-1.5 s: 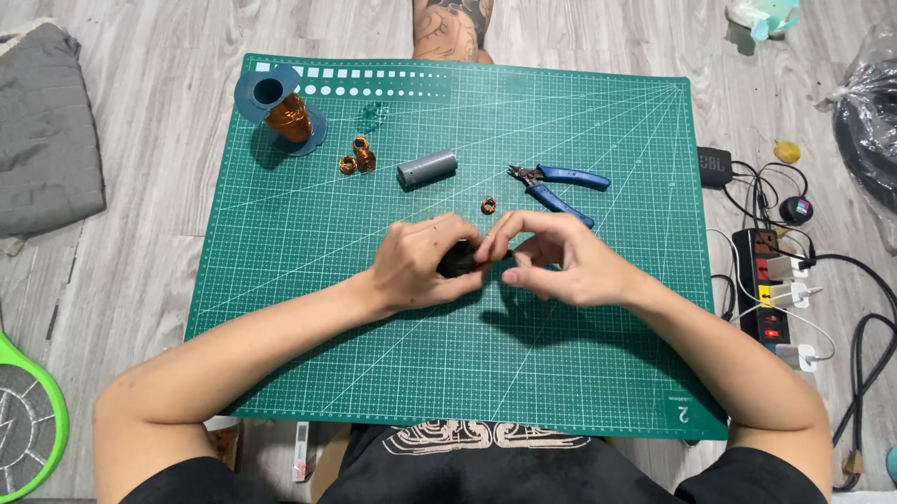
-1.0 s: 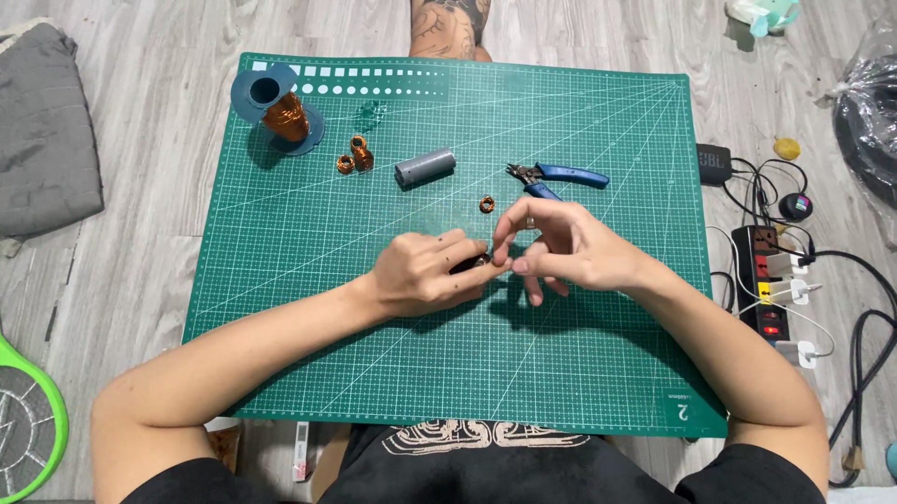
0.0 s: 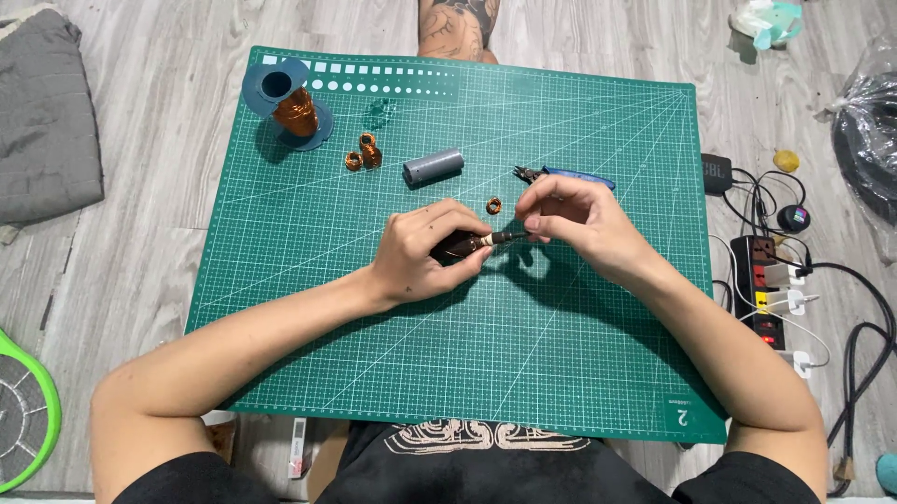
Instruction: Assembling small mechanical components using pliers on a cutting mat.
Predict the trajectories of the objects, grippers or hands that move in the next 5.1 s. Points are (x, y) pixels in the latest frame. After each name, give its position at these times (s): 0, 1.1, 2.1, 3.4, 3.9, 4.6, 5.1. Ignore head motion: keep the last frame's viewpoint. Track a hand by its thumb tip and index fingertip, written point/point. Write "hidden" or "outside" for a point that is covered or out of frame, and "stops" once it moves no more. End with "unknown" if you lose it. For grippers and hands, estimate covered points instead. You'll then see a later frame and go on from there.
dark-handled screwdriver wound with copper wire: (469, 245) (460, 223) (473, 232) (491, 292) (493, 293) (494, 298) (495, 302)
left hand: (488, 250)/(485, 232) (483, 237)/(472, 207) (481, 249)/(492, 208) (497, 330)/(502, 321) (500, 335)/(498, 325) (500, 331)/(486, 340) (496, 313)/(485, 343)
right hand: (530, 219)/(525, 209) (506, 248)/(488, 239) (514, 242)/(500, 236) (533, 206)/(554, 136) (542, 196)/(581, 179) (497, 263)/(488, 259) (515, 226)/(495, 228)

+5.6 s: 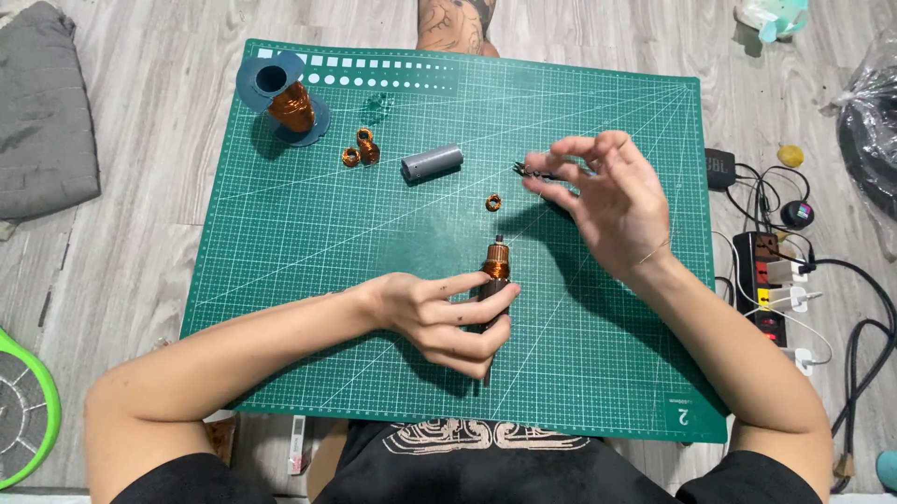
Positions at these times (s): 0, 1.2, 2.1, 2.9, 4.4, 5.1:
dark-handled screwdriver wound with copper wire: (493, 293) (462, 211) (471, 239) (473, 245) (459, 216) (467, 241)
left hand: (497, 335)/(485, 336) (483, 230)/(482, 198) (480, 252)/(488, 219) (484, 255)/(487, 228) (481, 228)/(469, 201) (487, 246)/(481, 226)
right hand: (605, 148)/(593, 153) (534, 224)/(533, 192) (505, 238)/(494, 230) (520, 206)/(514, 203) (497, 248)/(498, 239) (501, 238)/(499, 229)

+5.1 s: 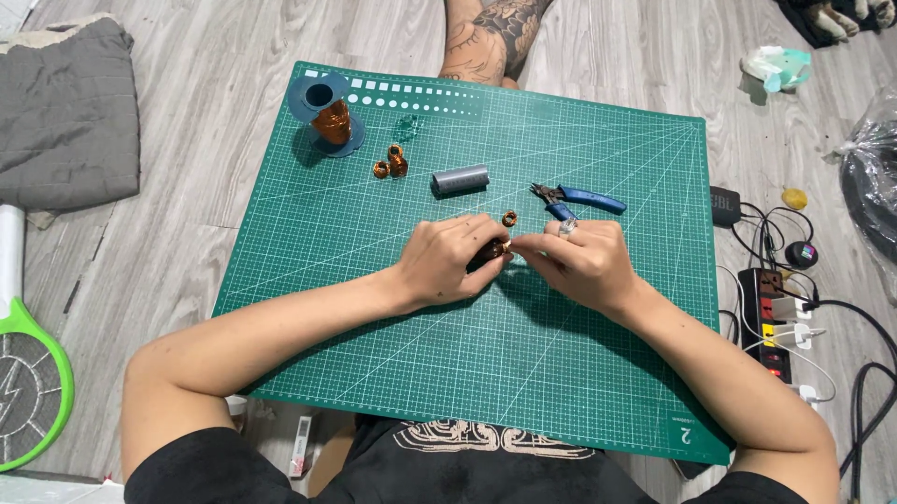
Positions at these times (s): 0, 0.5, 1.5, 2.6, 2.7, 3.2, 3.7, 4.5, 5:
dark-handled screwdriver wound with copper wire: (488, 252) (487, 258) (478, 237) (492, 264) (492, 261) (483, 235) (492, 257) (487, 238) (491, 250)
left hand: (507, 258)/(501, 239) (504, 263)/(501, 244) (497, 241)/(495, 228) (506, 270)/(514, 249) (508, 267)/(514, 247) (497, 240)/(493, 224) (510, 267)/(507, 241) (502, 248)/(500, 226) (507, 256)/(505, 235)
right hand: (519, 251)/(519, 242) (524, 236)/(525, 226) (516, 245)/(513, 232) (527, 239)/(530, 230) (526, 239)/(526, 233) (516, 258)/(510, 252) (524, 247)/(531, 239) (518, 251)/(515, 243) (523, 235)/(525, 225)

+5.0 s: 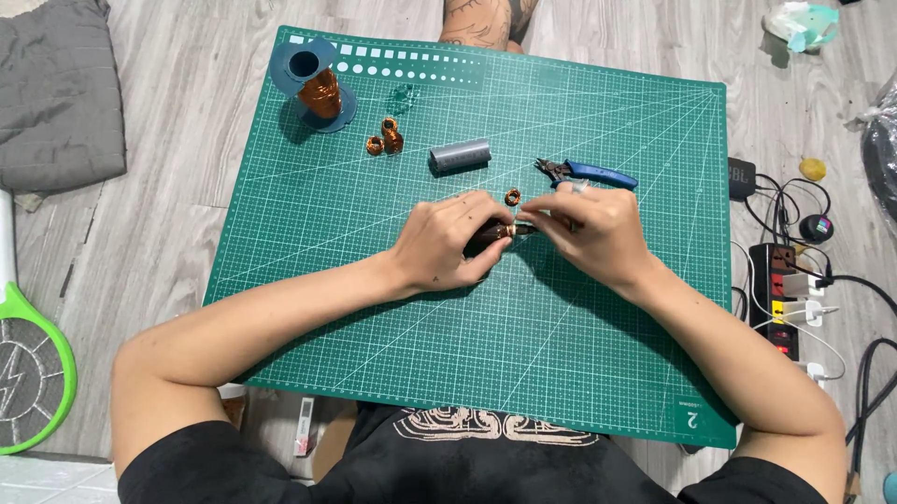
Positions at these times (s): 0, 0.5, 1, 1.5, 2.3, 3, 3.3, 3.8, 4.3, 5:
dark-handled screwdriver wound with copper wire: (492, 234) (496, 244) (482, 210) (495, 243) (496, 240) (498, 240) (496, 238) (488, 212) (497, 237) (489, 220)
left hand: (509, 240)/(507, 218) (509, 256)/(512, 232) (498, 224)/(493, 194) (506, 254)/(505, 226) (507, 250)/(509, 225) (510, 249)/(511, 229) (508, 250)/(509, 225) (505, 228)/(500, 198) (511, 249)/(512, 224) (509, 238)/(507, 198)
right hand: (526, 218)/(527, 207) (528, 213)/(529, 200) (521, 233)/(509, 220) (530, 217)/(526, 205) (561, 187)/(556, 191) (547, 202)/(540, 191) (542, 194)/(538, 185) (522, 234)/(519, 227) (534, 209)/(529, 204) (536, 213)/(527, 202)

